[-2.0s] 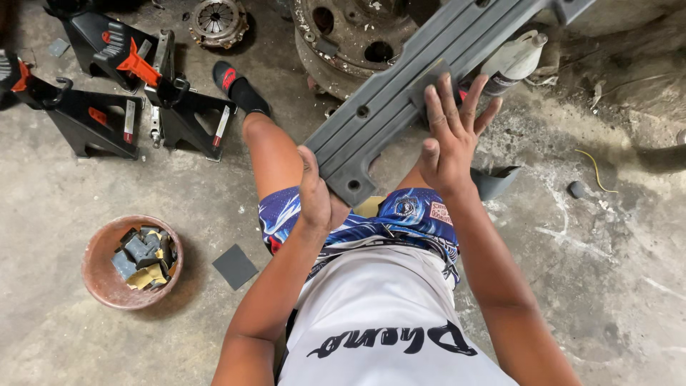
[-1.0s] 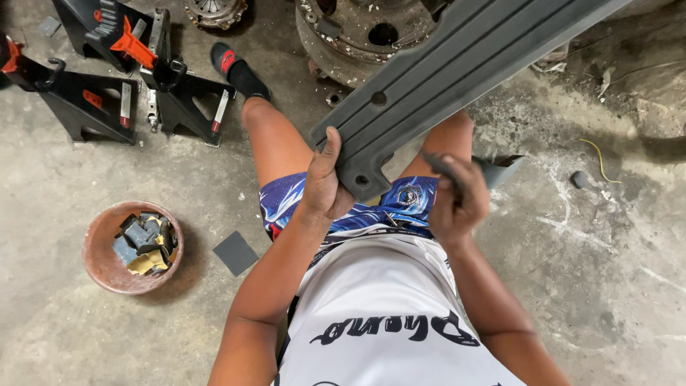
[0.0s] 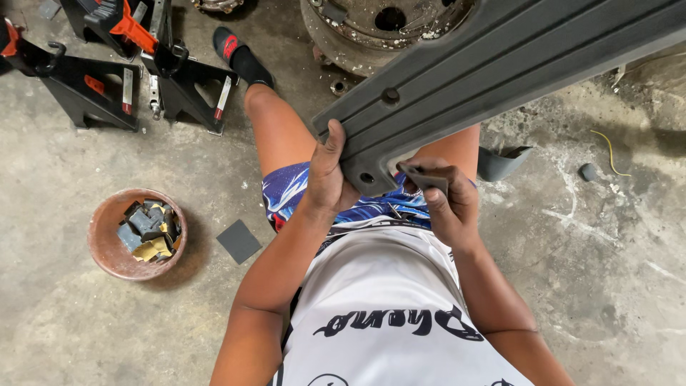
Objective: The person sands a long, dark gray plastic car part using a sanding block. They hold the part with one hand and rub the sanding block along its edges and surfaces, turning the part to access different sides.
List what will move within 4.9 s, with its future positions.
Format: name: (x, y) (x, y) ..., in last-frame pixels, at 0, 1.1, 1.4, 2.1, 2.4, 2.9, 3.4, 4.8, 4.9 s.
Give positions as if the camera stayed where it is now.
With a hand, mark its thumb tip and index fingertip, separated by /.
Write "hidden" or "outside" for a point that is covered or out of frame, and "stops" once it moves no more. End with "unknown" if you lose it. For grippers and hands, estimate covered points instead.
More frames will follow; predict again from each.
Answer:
long dark gray plastic car cover: (504, 62) (524, 84) (518, 77) (494, 66) (504, 80) (506, 81) (496, 76) (497, 72) (490, 67)
gray folded sandpaper pad: (427, 181) (400, 179) (395, 177) (411, 204) (391, 189) (397, 186) (436, 183) (399, 219) (409, 218)
left hand: (330, 123)/(376, 109) (353, 134)/(379, 120) (352, 131)/(377, 117) (318, 130)/(353, 110) (332, 135)/(365, 117) (337, 131)/(368, 116) (328, 128)/(362, 113) (339, 124)/(372, 110) (329, 124)/(369, 112)
right hand: (429, 196)/(419, 183) (407, 181)/(410, 175) (403, 177)/(405, 173) (419, 198)/(419, 201) (406, 189)/(401, 185) (406, 187)/(404, 181) (434, 181)/(438, 172) (412, 212)/(401, 209) (418, 215)/(414, 205)

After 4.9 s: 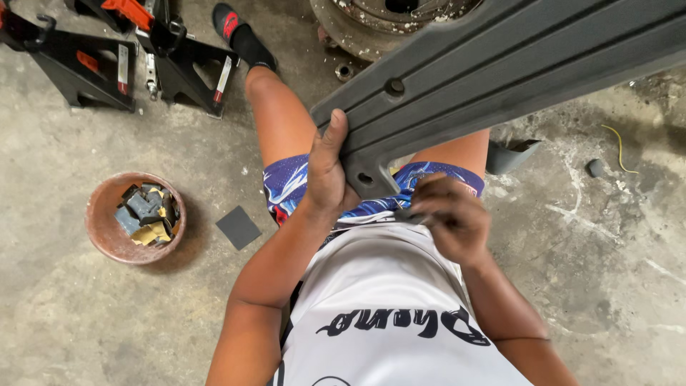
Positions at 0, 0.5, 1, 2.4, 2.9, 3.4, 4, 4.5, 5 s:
long dark gray plastic car cover: (509, 60) (520, 79) (526, 82) (436, 66) (427, 89) (389, 87) (333, 100) (337, 91) (334, 77)
gray folded sandpaper pad: (414, 217) (416, 212) (416, 217) (497, 47) (449, 56) (469, 25) (417, 39) (428, 16) outside
left hand: (335, 116)/(377, 103) (340, 124)/(382, 109) (340, 130)/(359, 110) (322, 128)/(355, 81) (300, 144)/(354, 103) (260, 153)/(303, 119) (228, 163)/(256, 132) (215, 149)/(245, 123) (212, 119)/(249, 95)
right hand: (423, 214)/(420, 203) (419, 214)/(416, 202) (419, 212)/(410, 190) (486, 74)/(495, 30) (424, 90)/(438, 23) (440, 57)/outside (379, 55)/(393, 4) (384, 48)/outside (381, 16)/outside

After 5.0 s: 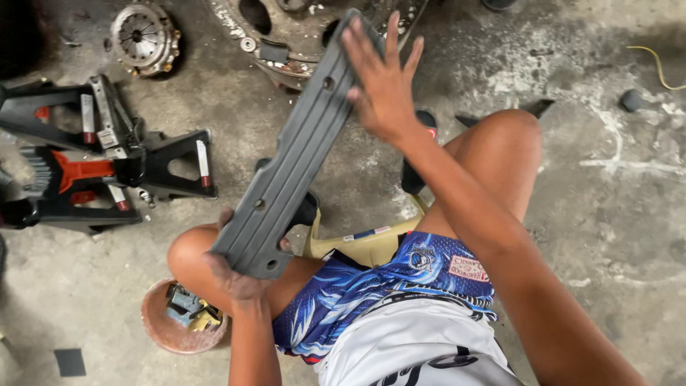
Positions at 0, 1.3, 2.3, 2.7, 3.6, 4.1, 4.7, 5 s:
long dark gray plastic car cover: (300, 152) (335, 172) (312, 68) (328, 70) (331, 89) (328, 88) (323, 91) (324, 99)
gray folded sandpaper pad: (363, 45) (354, 81) (320, 79) (370, 7) outside (368, 39) (359, 57) outside
left hand: (200, 259)/(226, 208) (349, 179)/(352, 122) (307, 126)/(315, 32) (374, 127)/(291, 17) (365, 141)/(318, 23) (360, 139)/(315, 25) (354, 141)/(315, 30) (348, 156)/(318, 42)
right hand: (320, 87)/(322, 30) (377, 123)/(369, 71) (332, 86)/(314, 51) (376, 23)/outside (354, 21)/(375, 14) (339, 57)/(355, 34) (334, 72)/(349, 49) outside

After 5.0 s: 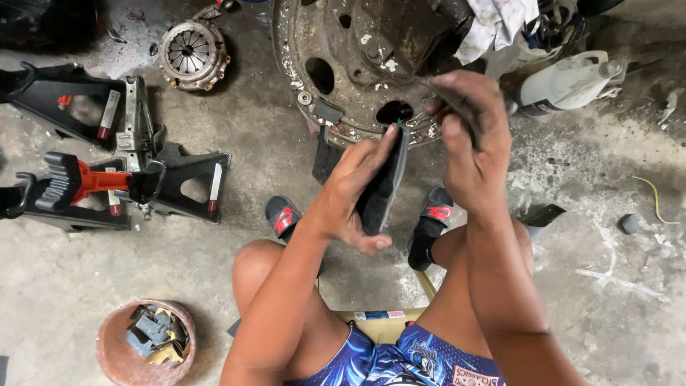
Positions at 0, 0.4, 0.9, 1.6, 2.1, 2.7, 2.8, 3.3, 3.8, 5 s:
long dark gray plastic car cover: (381, 184) (366, 177) (366, 173) (360, 169) (316, 162) (316, 168) (308, 169) (371, 167) (366, 170) (362, 167)
gray folded sandpaper pad: (454, 104) (404, 129) (409, 125) (397, 140) (416, 118) (425, 119) (404, 144) (423, 115) (400, 142) (379, 187)
left hand: (391, 245)/(388, 130) (385, 228)/(370, 117) (384, 222)/(369, 117) (384, 215)/(366, 110) (401, 212)/(378, 105) (401, 213)/(379, 100) (401, 205)/(380, 98) (387, 222)/(372, 113) (386, 225)/(371, 112) (387, 224)/(362, 108)
right hand: (452, 118)/(447, 91) (400, 162)/(391, 124) (409, 138)/(407, 121) (393, 149)/(395, 133) (404, 123)/(418, 118) (407, 129)/(419, 124) (403, 134)/(415, 127) (425, 116)/(429, 111) (404, 147)/(396, 147) (399, 165)/(388, 163)

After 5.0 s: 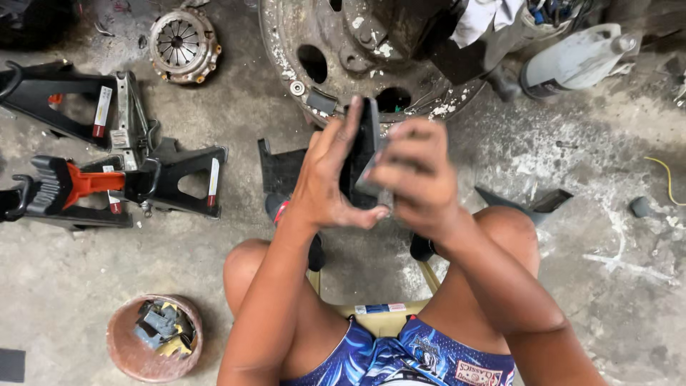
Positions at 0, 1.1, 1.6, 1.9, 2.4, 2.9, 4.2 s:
long dark gray plastic car cover: (357, 161) (365, 172) (354, 165) (356, 165) (359, 170) (363, 178) (382, 202)
gray folded sandpaper pad: (375, 180) (407, 115) (374, 181) (375, 179) (381, 175) (384, 136) (419, 89)
left hand: (385, 219)/(354, 99) (381, 233)/(364, 117) (377, 225)/(351, 110) (381, 222)/(361, 108) (385, 221)/(361, 107) (387, 226)/(367, 118) (398, 268)/(387, 143)
right hand: (396, 157)/(384, 156) (418, 110)/(412, 107) (391, 159)/(382, 161) (384, 168)/(373, 164) (398, 162)/(381, 156) (395, 165)/(380, 153) (414, 83)/(414, 75)

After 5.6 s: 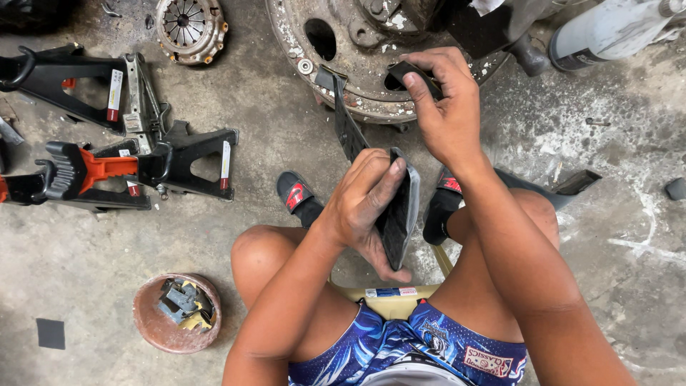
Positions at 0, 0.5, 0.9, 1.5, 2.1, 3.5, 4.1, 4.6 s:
long dark gray plastic car cover: (391, 204) (370, 193) (368, 194) (367, 198) (359, 204) (363, 197) (367, 205) (369, 199)
gray folded sandpaper pad: (414, 78) (424, 74) (461, 123) (416, 147) (381, 180) (401, 137) (432, 102) (413, 104)
left hand: (415, 278)/(403, 164) (322, 261)/(373, 126) (309, 228)/(397, 130) (304, 204)/(398, 129) (312, 201)/(382, 153) (271, 161)/(381, 132) (309, 187)/(412, 165) (290, 151)/(386, 135)
right hand: (405, 76)/(406, 62) (412, 69)/(421, 61) (445, 137)/(450, 117) (414, 148)/(403, 120) (395, 186)/(374, 153) (423, 169)/(409, 118) (431, 153)/(438, 82) (412, 142)/(412, 87)

